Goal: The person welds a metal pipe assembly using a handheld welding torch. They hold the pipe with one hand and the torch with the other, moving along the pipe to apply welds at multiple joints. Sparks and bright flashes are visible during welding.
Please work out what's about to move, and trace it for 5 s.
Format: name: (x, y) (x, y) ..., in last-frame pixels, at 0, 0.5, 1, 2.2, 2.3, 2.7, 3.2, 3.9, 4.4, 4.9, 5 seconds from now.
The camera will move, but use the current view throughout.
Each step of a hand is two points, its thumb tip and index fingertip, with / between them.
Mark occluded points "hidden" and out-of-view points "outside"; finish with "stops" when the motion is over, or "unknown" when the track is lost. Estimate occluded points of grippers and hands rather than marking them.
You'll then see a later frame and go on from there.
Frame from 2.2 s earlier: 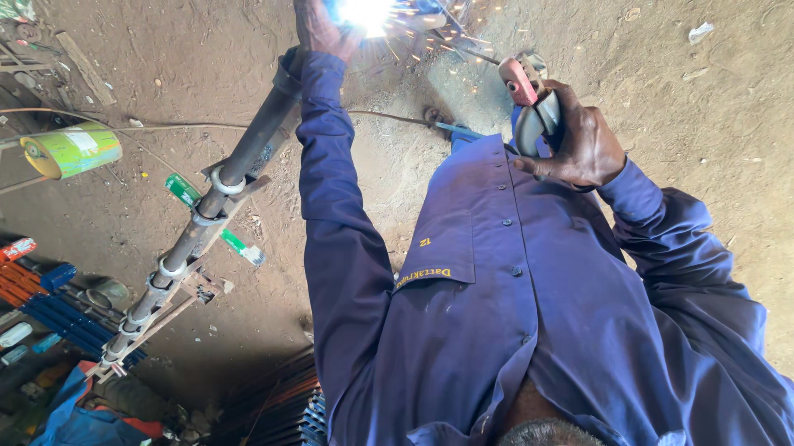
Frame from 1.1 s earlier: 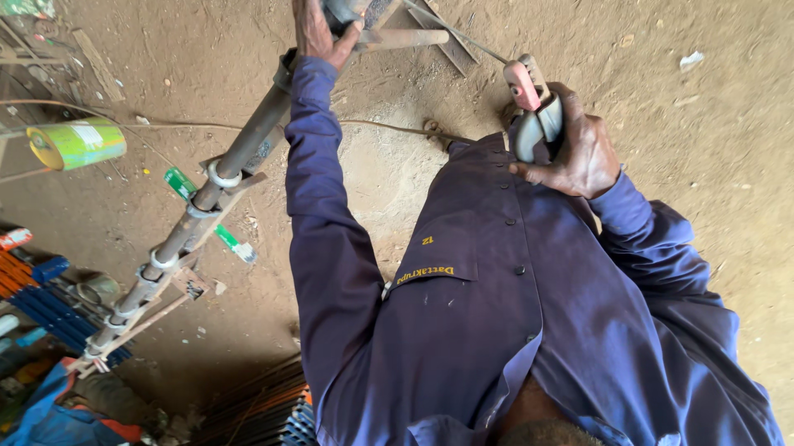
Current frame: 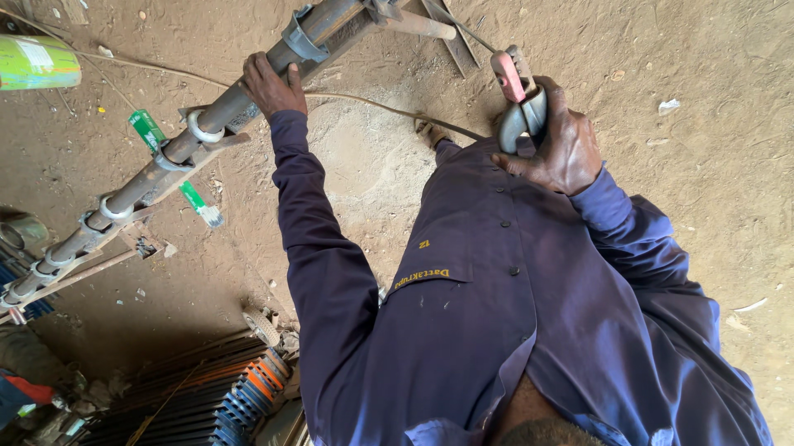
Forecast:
red and black electrode holder with welding rod: (519, 102) (516, 104) (515, 103) (513, 104) (512, 105) (550, 89) (599, 59) outside outside outside outside
black welding cable: (397, 110) (397, 110) (397, 110) (397, 110) (397, 110) (412, 110) (463, 121) (492, 80) (516, 64) (540, 54) (541, 55)
left hand: (294, 60)/(260, 48) (296, 63)/(264, 50) (295, 61)/(261, 50) (296, 61)/(261, 50) (295, 63)/(260, 51) (354, 87)/(319, 68) (494, 137)/(506, 119) (492, 74)/(483, 73) (513, 60)/(501, 56) (539, 34)/(519, 36) (540, 36)/(520, 40)
right hand: (495, 158)/(542, 77) (493, 158)/(538, 77) (495, 158)/(540, 77) (493, 162)/(535, 79) (492, 162)/(533, 78) (516, 145)/(563, 69) (572, 108)/(602, 36) outside outside outside outside

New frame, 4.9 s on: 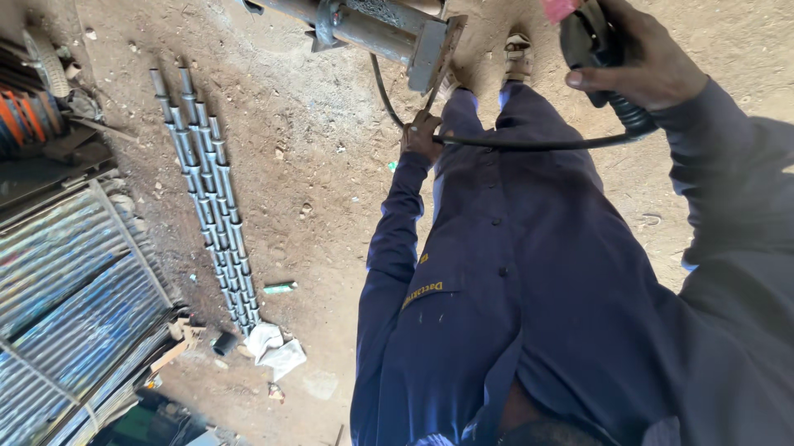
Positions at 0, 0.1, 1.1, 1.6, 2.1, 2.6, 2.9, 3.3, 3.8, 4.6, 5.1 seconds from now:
red and black electrode holder with welding rod: (593, 52) (591, 49) (556, 40) (552, 38) (551, 42) (545, 39) (566, 52) (527, 117) (424, 128) (354, 41) (164, 8)
black welding cable: (447, 140) (447, 140) (438, 144) (438, 143) (437, 144) (433, 143) (429, 144) (390, 128) (377, 85) (344, 70) (196, 21)
left hand: (454, 131)/(443, 118) (454, 132)/(443, 121) (442, 138)/(429, 124) (443, 138)/(429, 127) (443, 138)/(430, 126) (440, 135)/(428, 123) (434, 132)/(430, 122) (394, 118)/(389, 107) (349, 88)/(326, 49) outside outside
right hand: (570, 83)/(575, 22) (566, 79)/(572, 21) (539, 76)/(535, 13) (535, 78)/(528, 21) (536, 77)/(528, 14) (532, 76)/(528, 7) (546, 76)/(548, 12) (505, 152)/(544, 87) (395, 170)/(440, 110) (340, 95)/(370, 20) (159, 61)/outside

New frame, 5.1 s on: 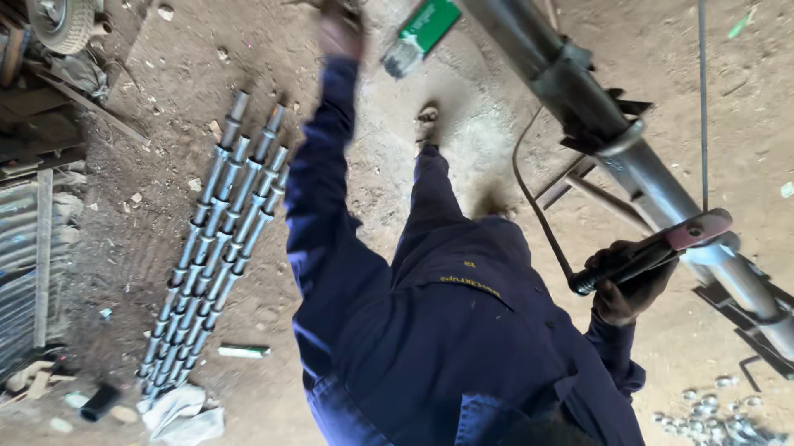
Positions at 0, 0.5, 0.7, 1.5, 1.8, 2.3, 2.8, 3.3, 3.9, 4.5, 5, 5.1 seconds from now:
red and black electrode holder with welding rod: (651, 251) (600, 245) (575, 261) (603, 315) (583, 343) (566, 321) (576, 312) (597, 302) (600, 296) (598, 290) (604, 292) (609, 296)
long steel pipe with cup collars: (558, 81) (558, 81) (558, 81) (558, 81) (558, 81) (558, 81) (558, 81) (558, 81) (558, 81) (563, 32) (566, 33) (562, 25)
black welding cable: (524, 186) (495, 135) (582, 156) (675, 294) (665, 316) (636, 253) stops
left hand: (390, 27)/(379, 1) outside outside (662, 208)/(675, 205) (721, 219)/(728, 216) (734, 216)/(742, 215) (705, 210)/(730, 200) (674, 180)/(700, 154) (673, 177)/(693, 150) (678, 187)/(693, 157) (682, 187)/(699, 158) (681, 181)/(699, 151)
right hand: (605, 281)/(671, 242) (554, 267)/(619, 236) (528, 285)/(591, 251) (562, 305)/(611, 323) (552, 329)/(585, 347) (538, 300)/(565, 334) (549, 283)/(577, 331) (560, 269)/(607, 331) (560, 265)/(607, 325) (560, 260)/(608, 322) (564, 262)/(612, 322) (569, 264)/(617, 330)

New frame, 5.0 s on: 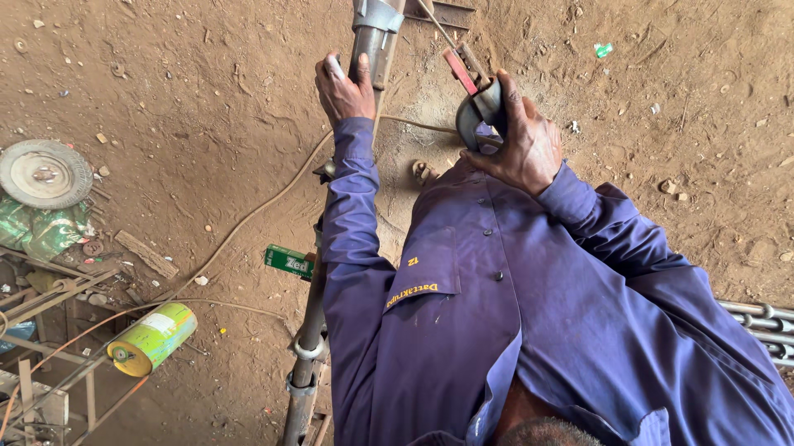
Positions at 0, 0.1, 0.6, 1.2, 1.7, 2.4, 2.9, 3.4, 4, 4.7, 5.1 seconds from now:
long steel pipe with cup collars: (324, 242) (323, 242) (322, 244) (323, 246) (323, 246) (320, 248) (320, 249) (328, 246) (336, 241) (342, 233) (341, 233)
left hand: (363, 53)/(337, 55) (360, 53)/(334, 54) (360, 56)/(335, 54) (362, 57)/(338, 57) (361, 57)/(337, 59) (360, 56)/(338, 57) (361, 53)/(339, 58) (367, 52)/(347, 58) (373, 52)/(352, 55) stops

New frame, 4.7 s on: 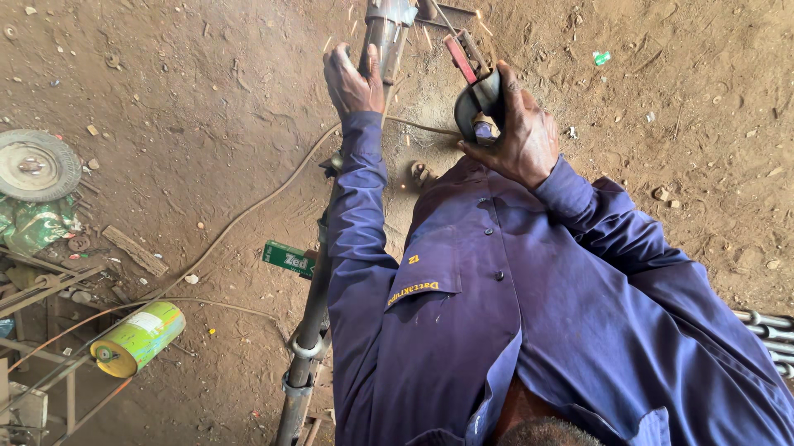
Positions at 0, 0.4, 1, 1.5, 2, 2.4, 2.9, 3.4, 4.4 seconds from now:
red and black electrode holder with welding rod: (478, 90) (476, 91) (475, 91) (471, 88) (478, 84) (574, 78) (627, 11) (574, 20) (498, 125)
black welding cable: (419, 125) (419, 125) (419, 125) (419, 125) (419, 125) (445, 128) (493, 92) (479, 65) (426, 98)
left hand: (371, 44)/(347, 47) (370, 46)/(348, 49) (369, 45)/(347, 49) (367, 45)/(345, 48) (357, 44)/(338, 47) (361, 48)/(336, 47) (393, 21)/outside unknown
right hand: (464, 145)/(511, 59) (464, 146)/(509, 60) (462, 145)/(507, 57) (457, 142)/(501, 55) (458, 137)/(505, 56) (565, 94)/(588, 51) (605, 62)/(611, 35) (606, 92)/(585, 37) (539, 170)/(512, 116)

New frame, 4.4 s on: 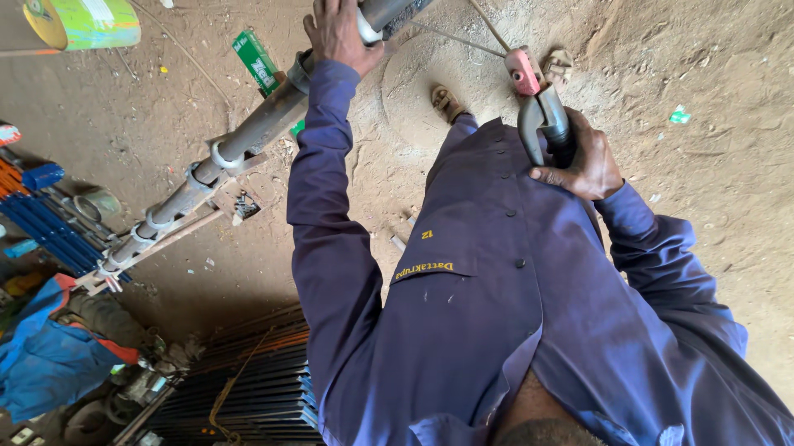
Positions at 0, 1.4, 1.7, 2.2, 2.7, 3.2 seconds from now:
red and black electrode holder with welding rod: (538, 107) (522, 116) (520, 114) (518, 113) (517, 114) (551, 106)
black welding cable: (490, 27) (510, 40) stops
right hand: (531, 175)/(557, 108) (517, 182)/(549, 109) (516, 183)/(543, 112) (514, 181)/(542, 111) (514, 182)/(539, 112) (539, 175)/(568, 109)

